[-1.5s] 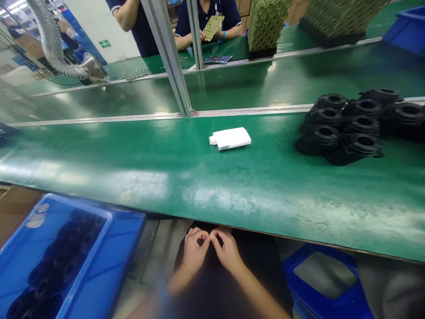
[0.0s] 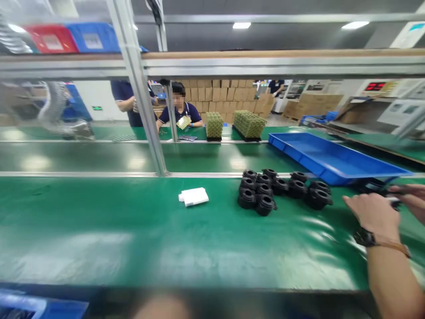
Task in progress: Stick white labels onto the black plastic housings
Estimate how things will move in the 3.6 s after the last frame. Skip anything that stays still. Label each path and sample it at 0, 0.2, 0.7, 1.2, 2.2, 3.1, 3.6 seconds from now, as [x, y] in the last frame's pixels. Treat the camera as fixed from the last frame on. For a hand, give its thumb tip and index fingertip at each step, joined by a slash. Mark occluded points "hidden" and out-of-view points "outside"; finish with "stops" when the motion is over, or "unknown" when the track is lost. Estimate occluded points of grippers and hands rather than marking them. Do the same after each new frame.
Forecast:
white label sheet: [195, 197] [195, 197] [192, 187] [190, 188] [191, 213] [189, 217] [186, 212]
black plastic housing: [265, 205] [265, 205] [265, 205] [235, 191] [229, 188] stops
right hand: [255, 274]/[254, 256] [285, 233]/[277, 218] [268, 213]/[276, 201] [236, 200]/[237, 187] [197, 212]/[194, 216] [199, 213]/[197, 216] [202, 210]/[204, 199]

